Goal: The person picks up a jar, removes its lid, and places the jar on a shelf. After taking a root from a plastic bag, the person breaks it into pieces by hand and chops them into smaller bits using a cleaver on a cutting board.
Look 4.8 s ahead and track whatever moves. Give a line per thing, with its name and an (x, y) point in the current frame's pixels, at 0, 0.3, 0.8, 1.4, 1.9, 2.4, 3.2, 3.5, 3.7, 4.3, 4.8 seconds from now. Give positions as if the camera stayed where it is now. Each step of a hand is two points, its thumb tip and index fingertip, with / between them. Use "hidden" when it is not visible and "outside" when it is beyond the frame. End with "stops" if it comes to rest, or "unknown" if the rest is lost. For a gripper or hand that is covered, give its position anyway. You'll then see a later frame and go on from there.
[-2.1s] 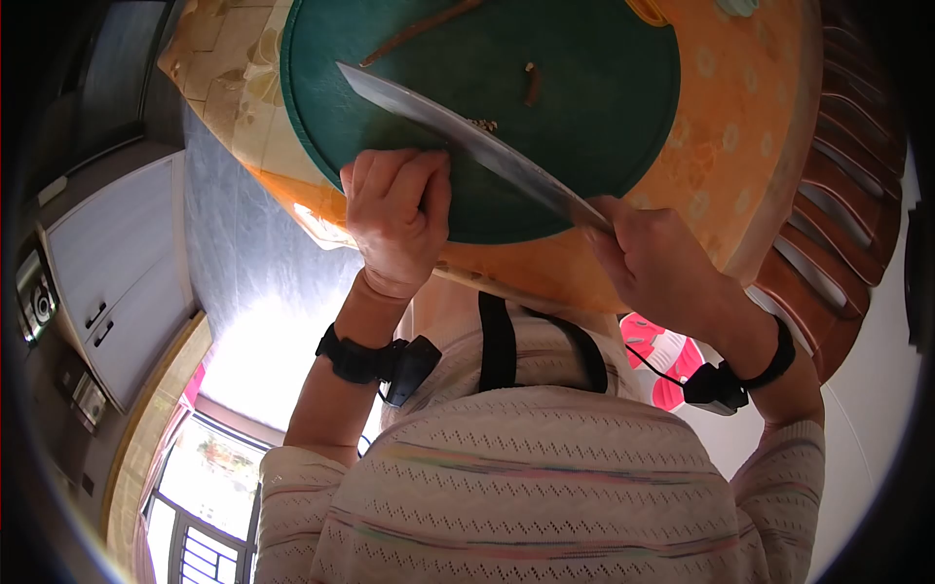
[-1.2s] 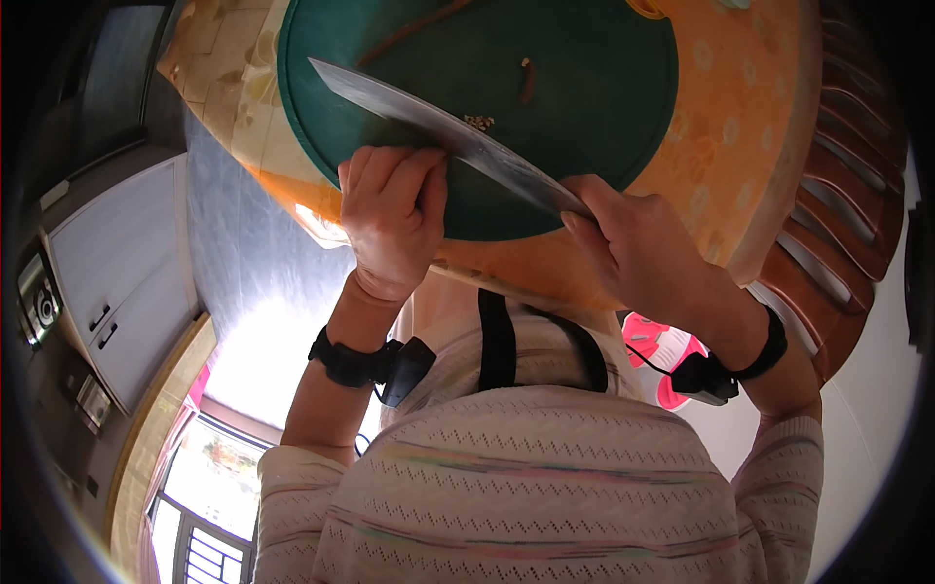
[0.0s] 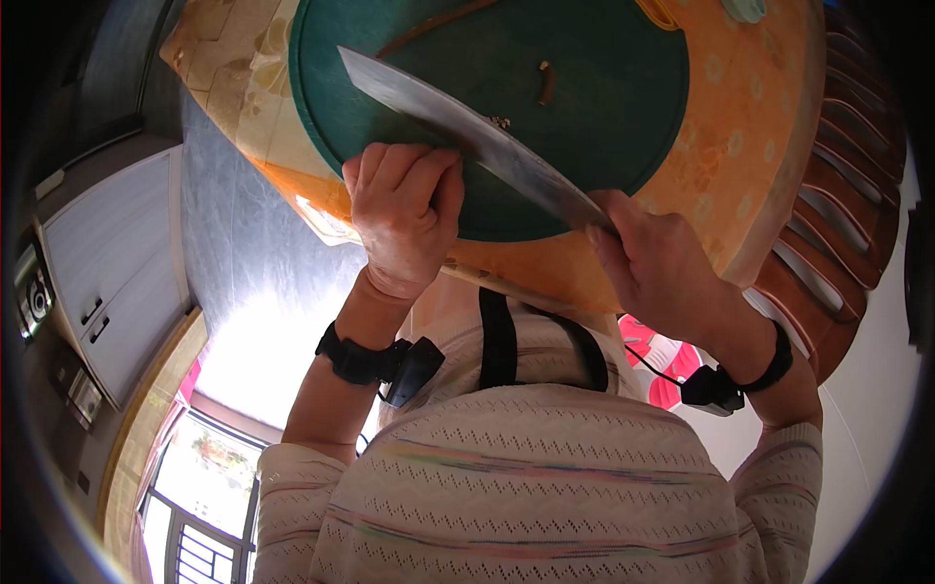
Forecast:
right hand: (593, 234)/(593, 215) (591, 235)/(599, 221) (577, 223)/(595, 220) (590, 232)/(603, 224) (600, 236)/(613, 230) (603, 232)/(616, 229) (587, 228)/(602, 223) stops

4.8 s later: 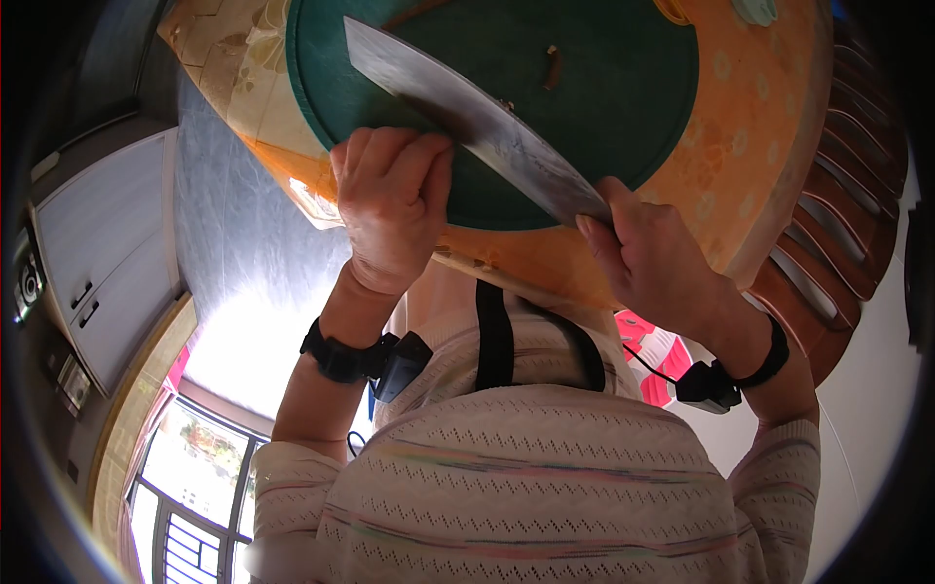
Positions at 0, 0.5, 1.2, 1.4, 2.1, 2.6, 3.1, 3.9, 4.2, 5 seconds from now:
left hand: (436, 153)/(444, 141) (440, 151)/(448, 139) (452, 149)/(458, 143) (453, 149)/(458, 143) (450, 157)/(452, 144) (444, 155)/(455, 140) (457, 151)/(463, 143) stops

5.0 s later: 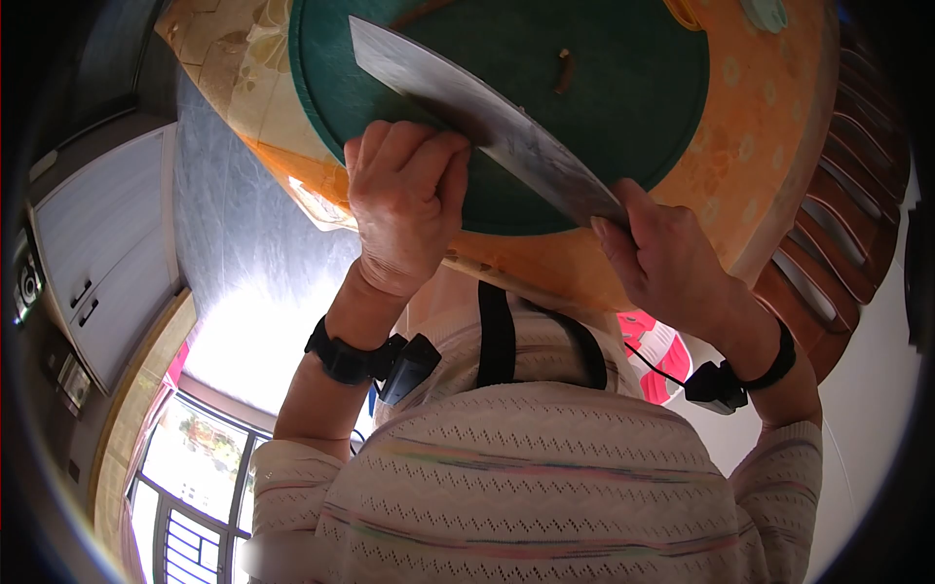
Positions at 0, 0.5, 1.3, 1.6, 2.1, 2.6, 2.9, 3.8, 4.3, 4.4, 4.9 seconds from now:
steel cleaver: (486, 120) (488, 119) (489, 121) (473, 116) (478, 118) (464, 117) (479, 118) (484, 110) (471, 118) stops
right hand: (600, 229)/(615, 222) (602, 226)/(616, 221) (603, 231)/(616, 224) (589, 220)/(605, 215) (593, 221)/(609, 219) (581, 219)/(599, 213) (595, 221)/(610, 215) (595, 217)/(609, 209) (587, 222)/(603, 215) (588, 222)/(606, 216) unknown

